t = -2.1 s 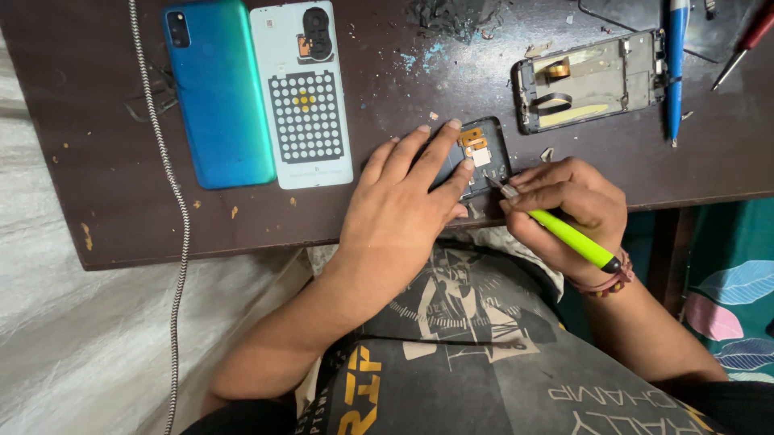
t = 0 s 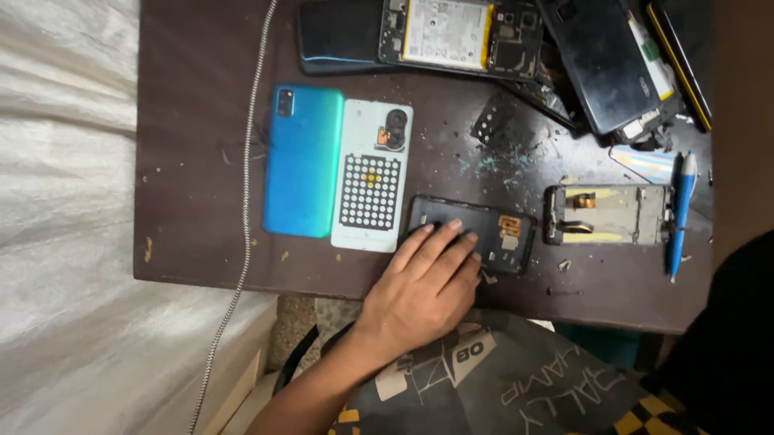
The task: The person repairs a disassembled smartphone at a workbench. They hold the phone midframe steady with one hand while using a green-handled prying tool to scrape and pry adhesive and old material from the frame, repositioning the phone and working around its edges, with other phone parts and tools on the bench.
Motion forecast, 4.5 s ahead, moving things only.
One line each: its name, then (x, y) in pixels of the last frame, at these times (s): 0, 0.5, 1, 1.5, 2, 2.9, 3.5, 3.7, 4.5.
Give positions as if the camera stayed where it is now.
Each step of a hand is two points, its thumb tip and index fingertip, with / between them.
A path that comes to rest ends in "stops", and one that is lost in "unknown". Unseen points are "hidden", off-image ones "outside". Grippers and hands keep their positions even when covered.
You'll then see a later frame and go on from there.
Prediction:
green-handled prying tool: hidden hidden hidden (730, 199) (593, 336) (556, 334) (536, 338) (535, 337) (543, 334)
left hand: (471, 284)/(474, 260) (470, 278)/(471, 253) (468, 284)/(468, 259) (469, 297)/(469, 268) (480, 292)/(485, 257) (488, 288)/(479, 251) stops

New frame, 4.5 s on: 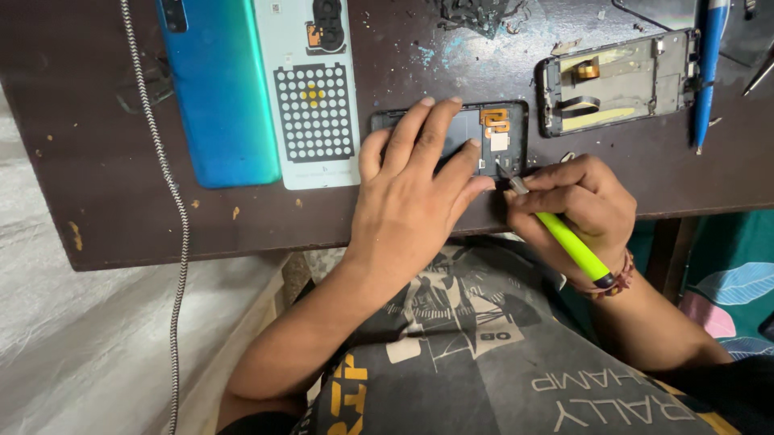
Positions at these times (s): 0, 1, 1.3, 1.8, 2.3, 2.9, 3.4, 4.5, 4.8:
green-handled prying tool: (561, 232) (556, 228) (549, 229) (556, 222) (538, 203) (522, 198) (520, 190) (618, 224) (575, 213)
right hand: (508, 204)/(526, 201) (510, 200)/(526, 199) (508, 195)/(523, 200) (516, 183)/(532, 191) (511, 164)/(518, 144) (507, 162)/(507, 149) (510, 167)/(515, 158) (571, 180)/(570, 172) (531, 175)/(534, 153)

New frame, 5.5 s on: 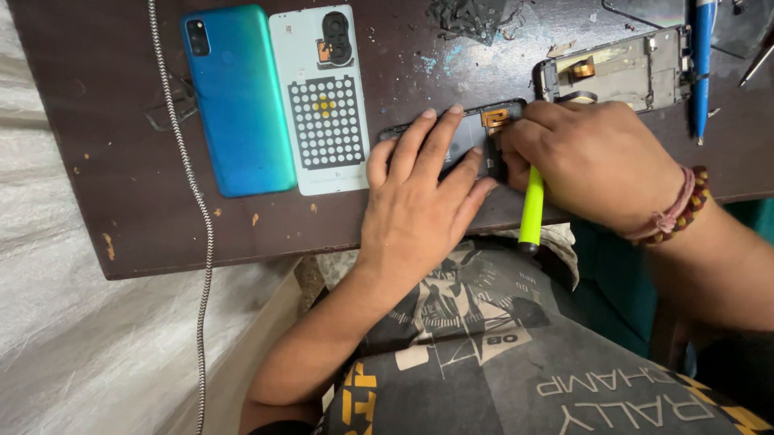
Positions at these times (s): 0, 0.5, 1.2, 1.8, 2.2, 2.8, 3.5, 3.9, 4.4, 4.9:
green-handled prying tool: (533, 193) (618, 199) (605, 209) (599, 213) (589, 219) (607, 203) (590, 218) (580, 220) (594, 214) (582, 220)
right hand: (520, 169)/(520, 156) (555, 150)/(565, 139) (541, 193)/(562, 184) (534, 193)/(554, 187) (529, 193)/(549, 187) (536, 186)/(560, 180) (527, 190)/(549, 188) (526, 189)/(548, 189) (529, 185)/(553, 182) (524, 188)/(545, 188)

